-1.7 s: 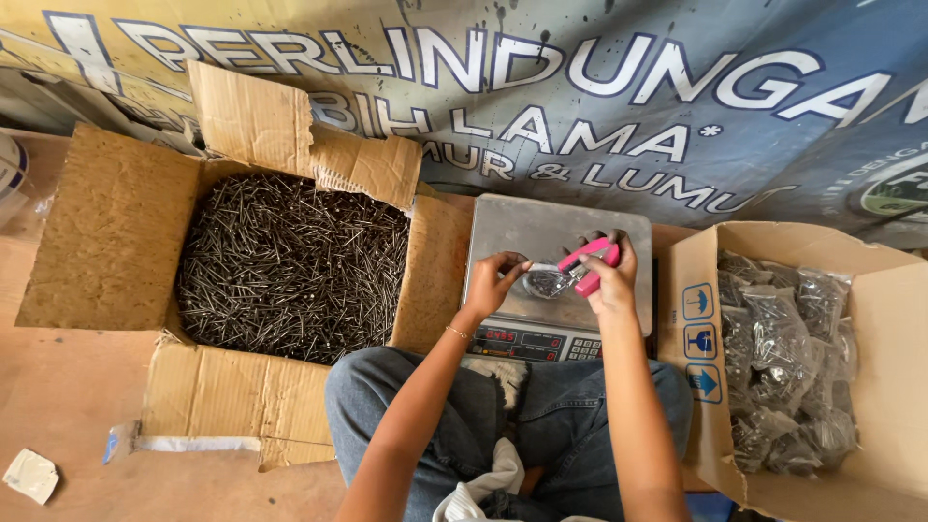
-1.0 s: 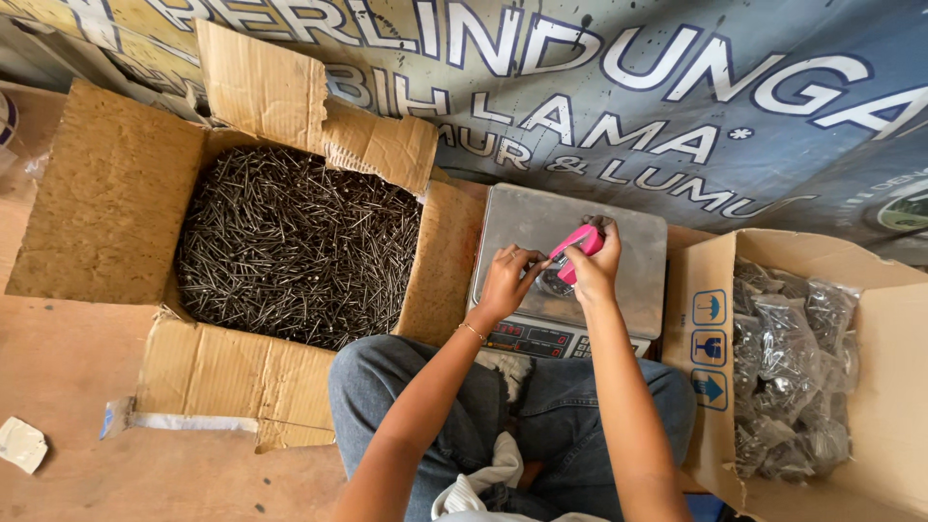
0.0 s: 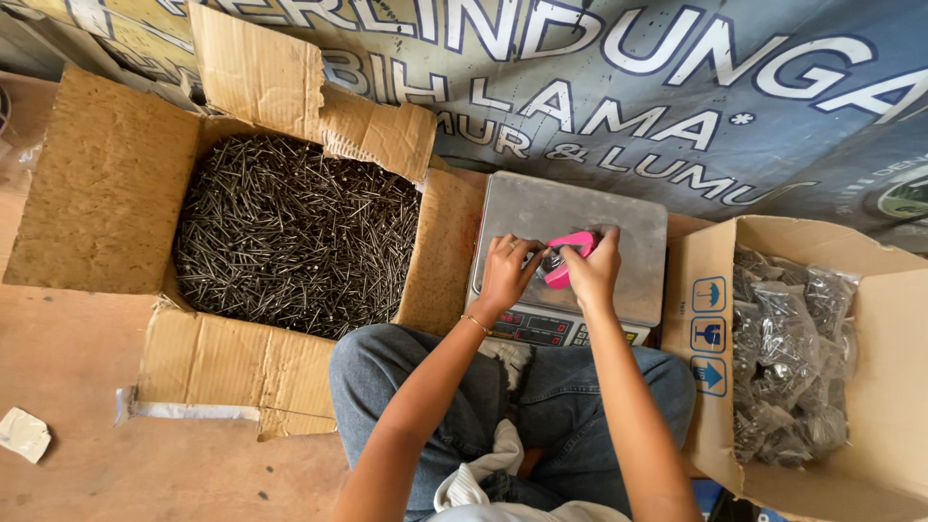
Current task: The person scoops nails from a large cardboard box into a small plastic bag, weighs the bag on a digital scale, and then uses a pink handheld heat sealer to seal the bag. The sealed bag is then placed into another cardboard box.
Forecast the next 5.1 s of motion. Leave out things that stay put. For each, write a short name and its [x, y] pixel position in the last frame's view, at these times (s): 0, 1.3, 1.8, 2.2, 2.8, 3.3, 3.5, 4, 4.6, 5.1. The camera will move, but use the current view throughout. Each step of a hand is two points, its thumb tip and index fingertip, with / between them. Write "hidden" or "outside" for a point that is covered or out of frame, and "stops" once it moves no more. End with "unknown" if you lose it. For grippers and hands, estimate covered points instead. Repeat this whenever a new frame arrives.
pink handheld sealer (stapler): [567, 258] [594, 265] [589, 275] [590, 255] [573, 241] [563, 246] [563, 248] [556, 251] [556, 249] [573, 235]
right hand: [564, 248]/[592, 233] [593, 250]/[590, 231] [579, 260]/[580, 249] [574, 254]/[590, 235] [570, 235]/[590, 206] [561, 237]/[583, 209] [559, 239]/[585, 214] [571, 215]/[585, 210] [568, 219]/[584, 211] [564, 207]/[586, 224]

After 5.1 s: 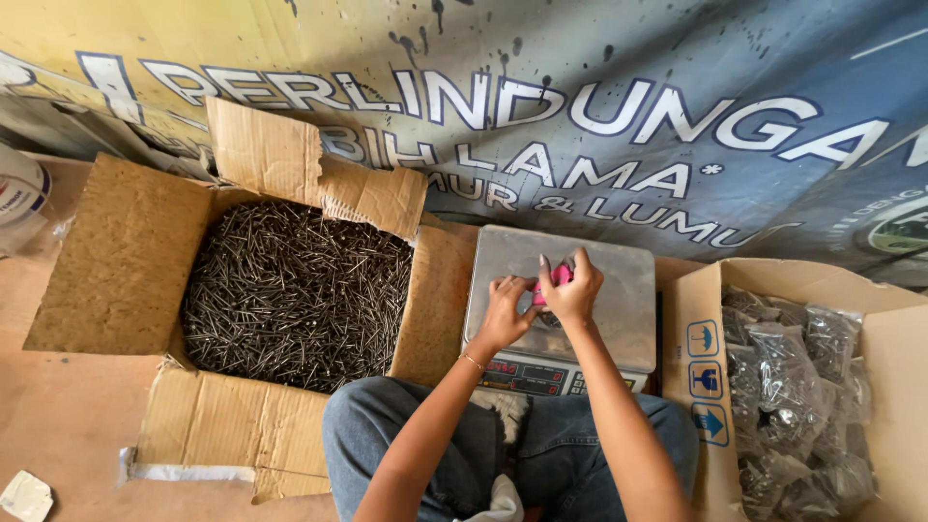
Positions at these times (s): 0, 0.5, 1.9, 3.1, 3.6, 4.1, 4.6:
pink handheld sealer (stapler): [554, 283] [569, 286] [596, 330] stops
small plastic bag filled with nails: [545, 310] [554, 305] [551, 303] [536, 300] [556, 306] [669, 328] [797, 373]
left hand: [545, 309]/[540, 285] [546, 306]/[542, 285] [545, 292]/[537, 279] [550, 300]/[519, 290] [571, 322]/[550, 295] [699, 367]/[656, 325] [821, 423]/[783, 369]
right hand: [543, 257]/[565, 272] [567, 259]/[599, 253] [580, 280]/[582, 284] [549, 300]/[546, 297] [568, 317]/[582, 308] [720, 357]/[713, 336] [857, 410]/[856, 404]

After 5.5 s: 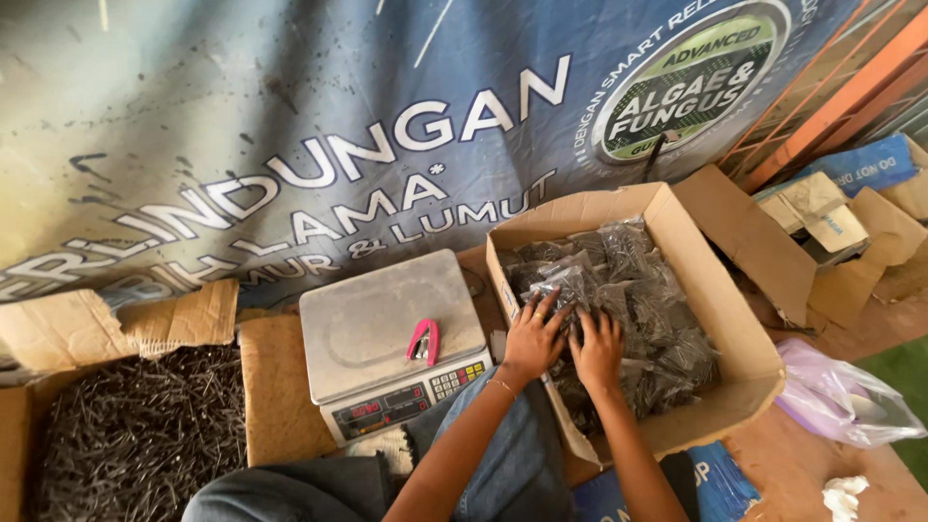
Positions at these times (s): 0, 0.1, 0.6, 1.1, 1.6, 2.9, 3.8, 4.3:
pink handheld sealer (stapler): [423, 341] [423, 341] [423, 341] [423, 341] [423, 341] [423, 341] [423, 341] [375, 392]
empty clear plastic bag: hidden hidden hidden [371, 445] [362, 446] [382, 437] [365, 457] [320, 447]
left hand: [567, 331]/[573, 305] [566, 330]/[571, 305] [429, 387]/[420, 374] [379, 445]/[379, 455] [375, 447]/[379, 452] [375, 449]/[368, 428] [350, 428]/[343, 427] [302, 425]/[297, 427]
right hand: [574, 326]/[579, 309] [569, 331]/[578, 307] [421, 388]/[410, 371] [363, 457]/[353, 451] [365, 453]/[360, 450] [389, 443]/[387, 440] [362, 392]/[383, 375] [377, 416]/[386, 379]

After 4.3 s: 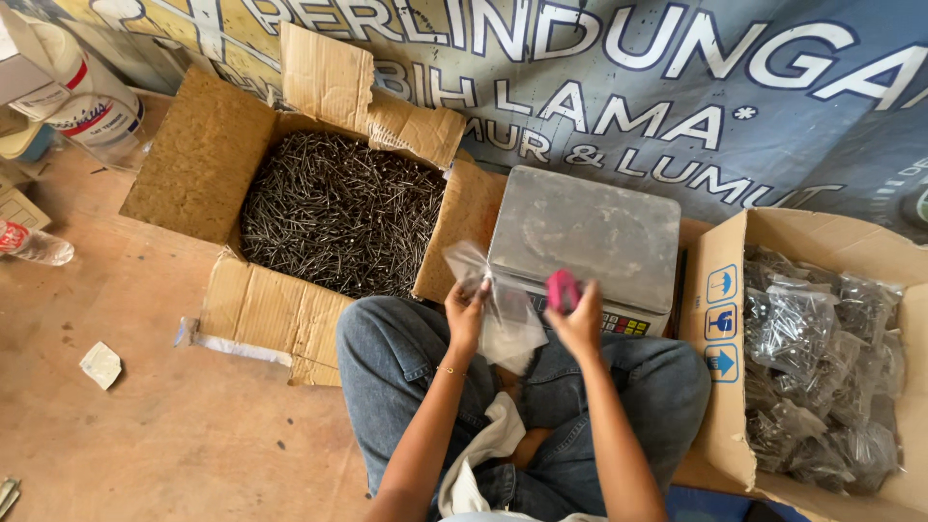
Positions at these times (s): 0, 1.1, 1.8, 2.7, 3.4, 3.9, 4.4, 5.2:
pink handheld sealer (stapler): [561, 291] hidden [523, 356] stops
empty clear plastic bag: [496, 306] [539, 316] [537, 311] [547, 322] [552, 334] [533, 332] [540, 334] [548, 314]
left hand: [493, 279]/[484, 277] [562, 344]/[529, 311] [509, 298]/[521, 301] [515, 326]/[522, 288] [525, 319]/[530, 297] [511, 296]/[517, 281] [519, 310]/[524, 303] [541, 338]/[537, 312]
right hand: [550, 312]/[578, 286] [563, 306]/[561, 331] [550, 317]/[553, 315] [567, 323]/[578, 311] [581, 320]/[590, 309] [546, 328]/[552, 322] [568, 324]/[577, 326] [557, 331]/[575, 326]

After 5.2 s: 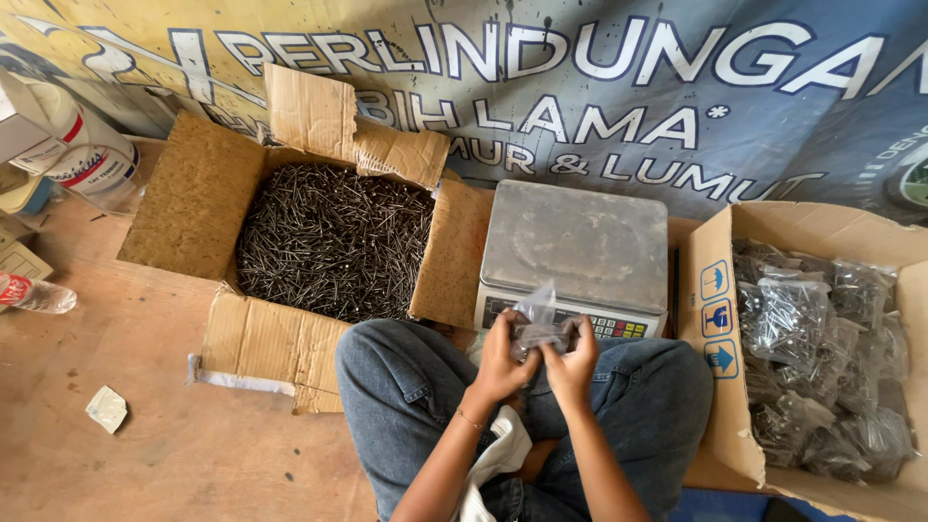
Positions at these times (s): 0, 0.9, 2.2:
empty clear plastic bag: [536, 323] [522, 309] [483, 323]
left hand: [532, 348]/[524, 323] [496, 333]/[497, 353] [470, 341]/[476, 335]
right hand: [548, 340]/[564, 334] [560, 320]/[558, 356] [493, 333]/[500, 323]

